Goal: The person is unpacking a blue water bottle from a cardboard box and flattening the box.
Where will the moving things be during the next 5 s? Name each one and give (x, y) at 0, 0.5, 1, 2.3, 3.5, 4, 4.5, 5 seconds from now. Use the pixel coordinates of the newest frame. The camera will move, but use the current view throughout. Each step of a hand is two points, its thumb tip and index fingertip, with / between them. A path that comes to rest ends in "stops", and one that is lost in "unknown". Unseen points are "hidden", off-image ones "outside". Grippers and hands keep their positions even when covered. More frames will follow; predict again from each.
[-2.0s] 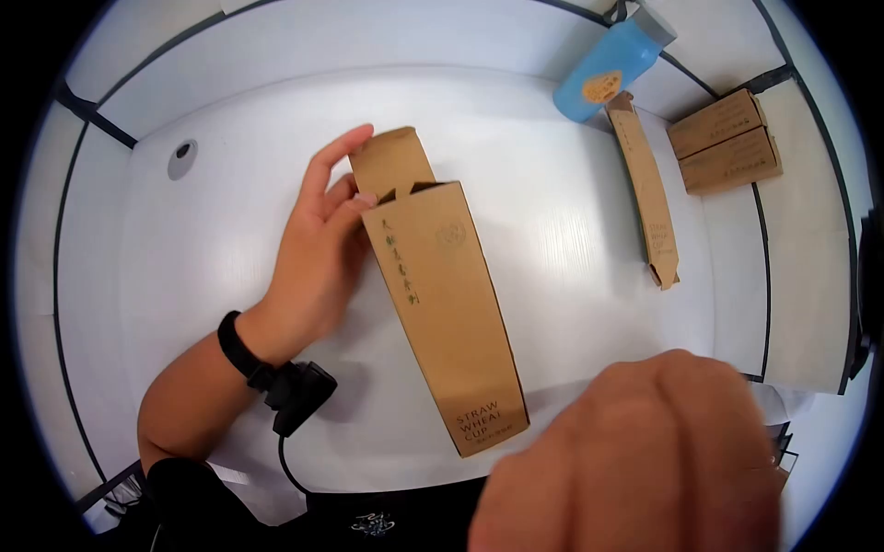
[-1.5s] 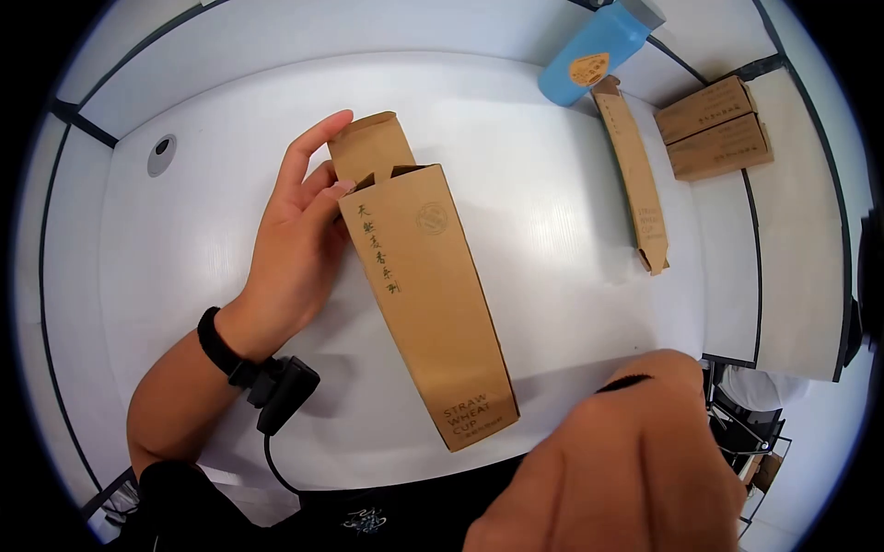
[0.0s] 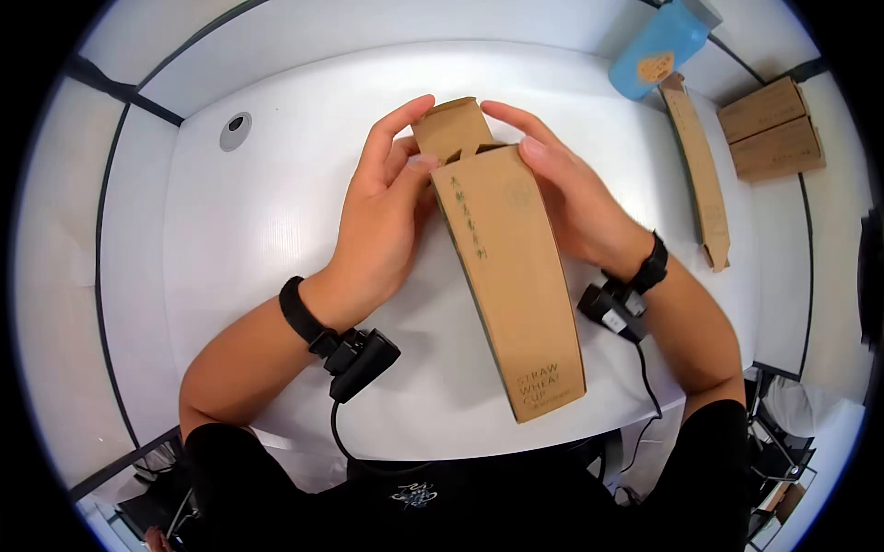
brown cardboard cup box: (511, 279) (517, 291) (534, 229) (536, 242) (538, 249) (529, 270) (551, 266) (538, 260)
left hand: (432, 170)/(437, 123) (502, 314)/(543, 264) (527, 370)/(548, 352) (588, 357)/(597, 342) (599, 412)/(599, 399) (618, 412)/(603, 404) (538, 272)/(553, 219) (522, 444)/(588, 445)
right hand: (515, 142)/(484, 119) (513, 150)/(477, 125) (533, 162)/(491, 144) (522, 162)/(487, 154) (536, 136)/(498, 146) (527, 151)/(493, 156) (535, 154)/(498, 161) (520, 168)/(487, 178)

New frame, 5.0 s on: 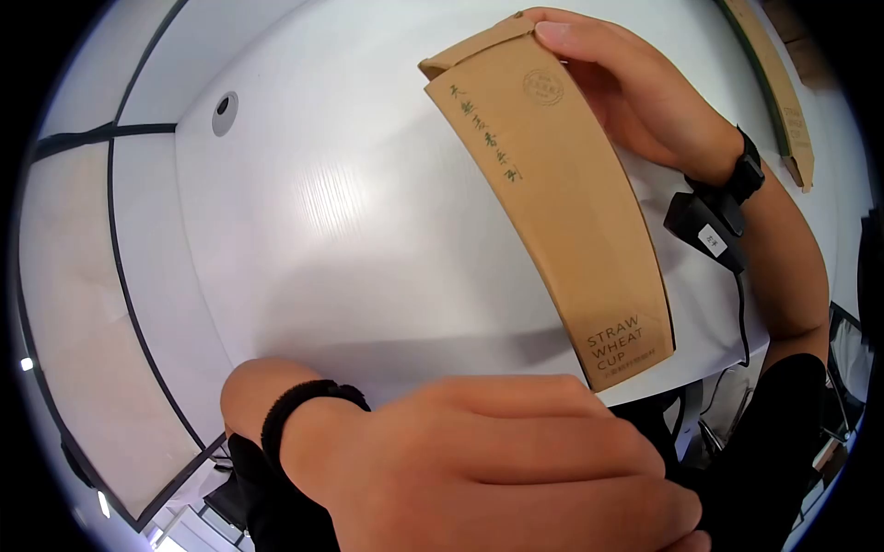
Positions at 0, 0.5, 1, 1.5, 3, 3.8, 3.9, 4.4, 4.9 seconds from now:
brown cardboard cup box: (569, 204) (570, 197) (554, 209) (550, 206) (559, 199) (552, 206) (550, 203) (553, 201) (568, 183)
left hand: (539, 470)/(613, 502) (533, 451)/(629, 418) (500, 542)/(626, 536) (544, 482)/(604, 533) (572, 497)/(616, 496) (575, 486)/(678, 523) (582, 459)/(676, 541) (610, 493)/(620, 481) (593, 466)/(592, 475)
right hand: (517, 78)/(480, 100) (514, 78)/(480, 95) (518, 40)/(471, 67) (516, 43)/(468, 70) (514, 61)/(477, 91) (512, 42)/(478, 75) (512, 41)/(474, 71) (513, 61)/(475, 91) (513, 71)/(478, 97)

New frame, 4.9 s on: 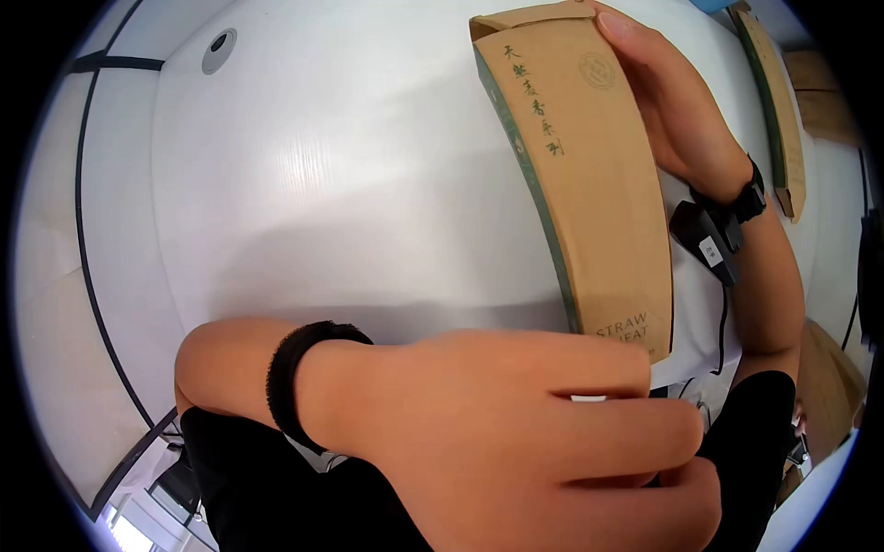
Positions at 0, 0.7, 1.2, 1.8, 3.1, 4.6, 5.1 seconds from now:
brown cardboard cup box: (594, 179) (596, 163) (631, 304) (593, 186) (597, 211) (601, 200) (587, 108)
left hand: (604, 454)/(607, 462) (628, 454)/(646, 448) (554, 397)/(582, 362) (483, 387)/(480, 327) (355, 453)/(254, 408) (482, 59)/(510, 52) (522, 39)/(519, 13)
right hand: (567, 62)/(519, 77) (580, 62)/(524, 73) (575, 70)/(520, 81) (579, 54)/(528, 73) (581, 75)/(537, 79) (576, 60)/(542, 73) (672, 26)/(625, 12)

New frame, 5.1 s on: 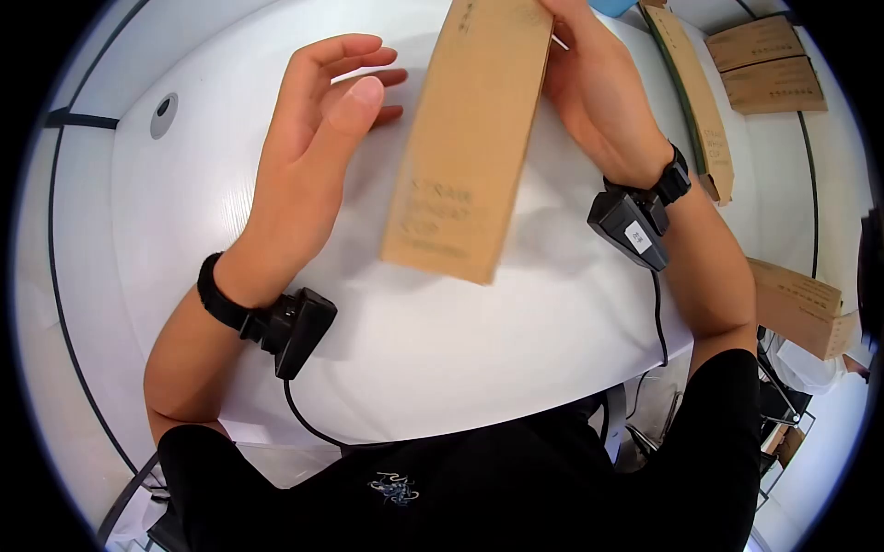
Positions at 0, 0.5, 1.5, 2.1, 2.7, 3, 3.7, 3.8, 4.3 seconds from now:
brown cardboard cup box: (467, 135) (487, 118) (456, 270) (456, 263) (440, 232) (441, 241) (419, 170) (416, 172) (423, 177)
left hand: (371, 95)/(382, 63) (428, 163)/(435, 78) (443, 244)/(481, 114) (423, 163)/(427, 119) (402, 130)/(405, 76) (410, 152)/(406, 96) (396, 119)/(367, 65) (395, 120)/(376, 69) (392, 109)/(367, 57)
right hand: (541, 30)/(498, 28) (606, 34)/(571, 17) (548, 53)/(533, 33) (552, 93)/(499, 90) (482, 111)/(458, 75) (476, 126)/(442, 91) (481, 76)/(463, 54) (481, 72)/(462, 52) (497, 58)/(469, 51)

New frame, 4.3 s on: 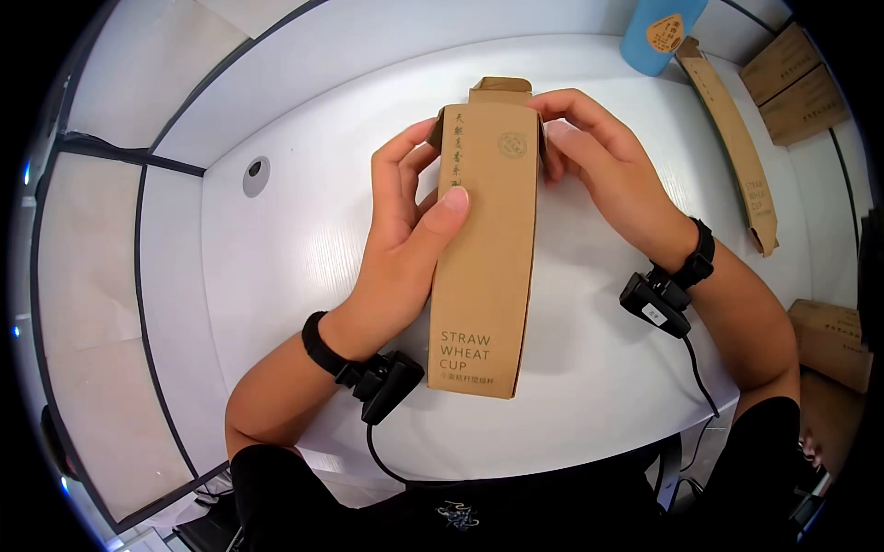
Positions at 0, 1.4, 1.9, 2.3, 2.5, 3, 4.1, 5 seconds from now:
brown cardboard cup box: (486, 246) (479, 244) (480, 241) (476, 238) (471, 236) (475, 241) (471, 262) (493, 338)
left hand: (459, 192)/(435, 140) (453, 195)/(417, 145) (454, 192)/(416, 143) (452, 191)/(416, 140) (452, 194)/(420, 144) (450, 192)/(415, 140) (450, 201)/(435, 146) (497, 281)/(496, 196)
right hand: (542, 139)/(519, 132) (571, 123)/(578, 158) (530, 536)/(530, 541) (584, 502)/(588, 504) (576, 477)/(575, 482) (546, 481)/(543, 486) (548, 116)/(530, 122) (557, 253)/(527, 234)

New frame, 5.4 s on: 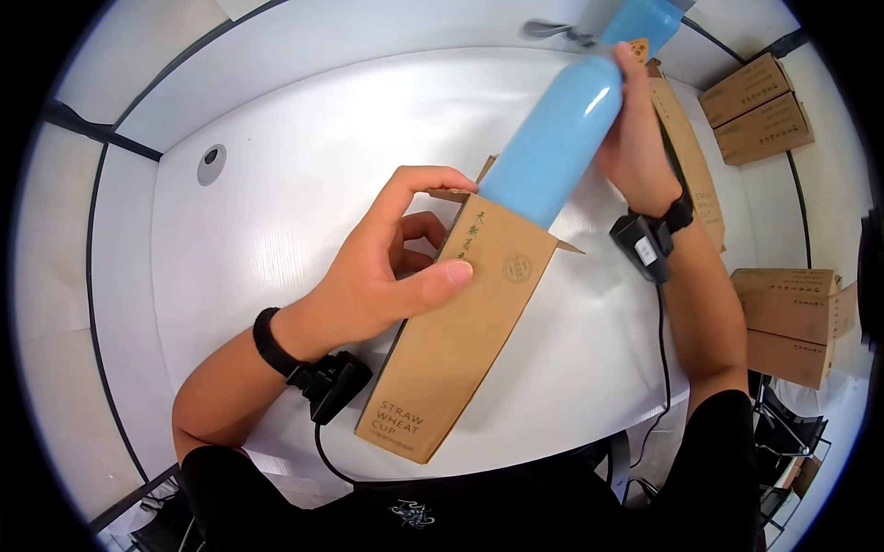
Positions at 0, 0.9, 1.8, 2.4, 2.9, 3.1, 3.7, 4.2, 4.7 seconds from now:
brown cardboard cup box: (459, 328) (449, 317) (454, 241) (397, 144) (385, 148) (389, 151) (389, 142) (399, 146) (389, 135)
blue water bottle with grey cap: (555, 141) (580, 64) (626, 50) stops
left hand: (465, 271)/(462, 193) (450, 238)/(454, 181) (398, 172)/(434, 166) (365, 156)/(405, 142) (425, 189)/(457, 170) (439, 198)/(462, 177) (405, 168)/(456, 163) (385, 159)/(443, 154) (412, 185)/(442, 172)
right hand: (606, 63)/(570, 78) (537, 114)/(592, 36) (615, 94)/(612, 85) (505, 249)/(459, 140) (503, 195)/(475, 160) (510, 198)/(481, 164) (538, 199)/(477, 155) (529, 188)/(486, 169) (526, 167)/(492, 155)

